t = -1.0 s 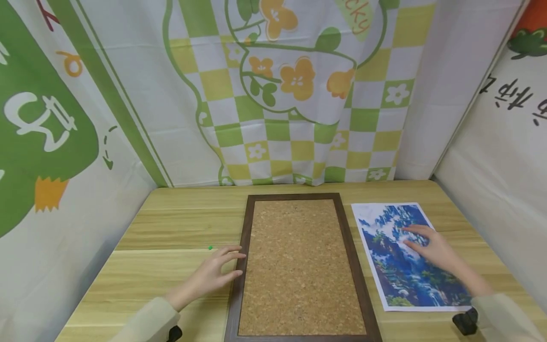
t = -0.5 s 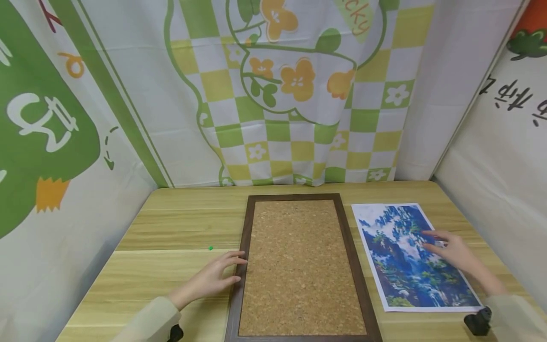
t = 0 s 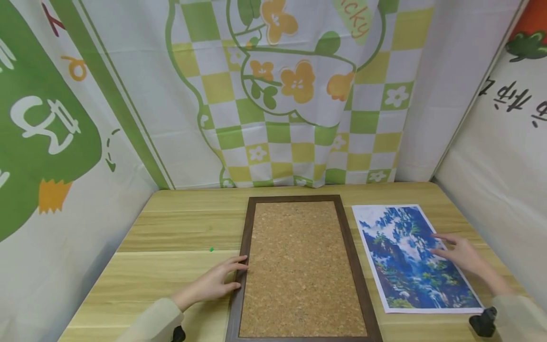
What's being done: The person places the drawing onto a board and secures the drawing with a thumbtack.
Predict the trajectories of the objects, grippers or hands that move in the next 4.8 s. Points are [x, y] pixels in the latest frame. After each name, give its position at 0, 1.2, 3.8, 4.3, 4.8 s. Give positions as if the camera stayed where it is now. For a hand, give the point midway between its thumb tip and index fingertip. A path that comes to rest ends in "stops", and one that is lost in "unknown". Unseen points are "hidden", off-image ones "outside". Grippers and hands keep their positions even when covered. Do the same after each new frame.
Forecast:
blue landscape drawing: [406, 255] [404, 254] [385, 245] [369, 245] [349, 248]
right hand: [419, 241] [423, 247] [415, 243] [396, 242] [375, 243]

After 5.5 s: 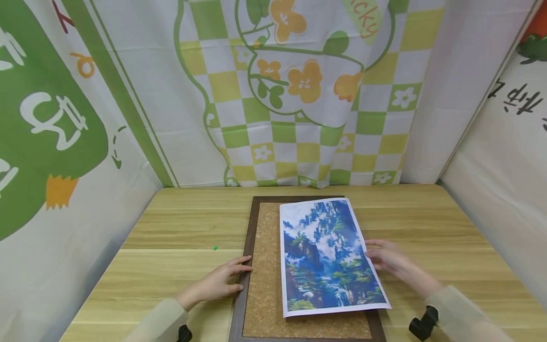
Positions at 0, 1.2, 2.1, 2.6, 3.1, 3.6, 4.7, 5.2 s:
blue landscape drawing: [327, 253] [305, 260] [303, 264] stops
left hand: [242, 275] [242, 275] [243, 274] [243, 274] [242, 274] [237, 266] [208, 243] [210, 245]
right hand: [354, 246] [335, 252] [336, 257] [334, 256] [334, 256] [332, 250] [327, 267] [327, 269]

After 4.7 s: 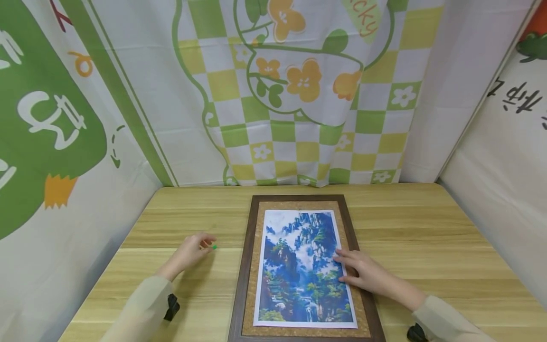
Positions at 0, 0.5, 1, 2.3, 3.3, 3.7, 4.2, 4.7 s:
green thumbtack: [215, 247] [214, 247] [215, 247] [247, 227] [294, 209] [299, 211] stops
left hand: [208, 243] [209, 244] [210, 246] [240, 225] [285, 208] [291, 209] stops

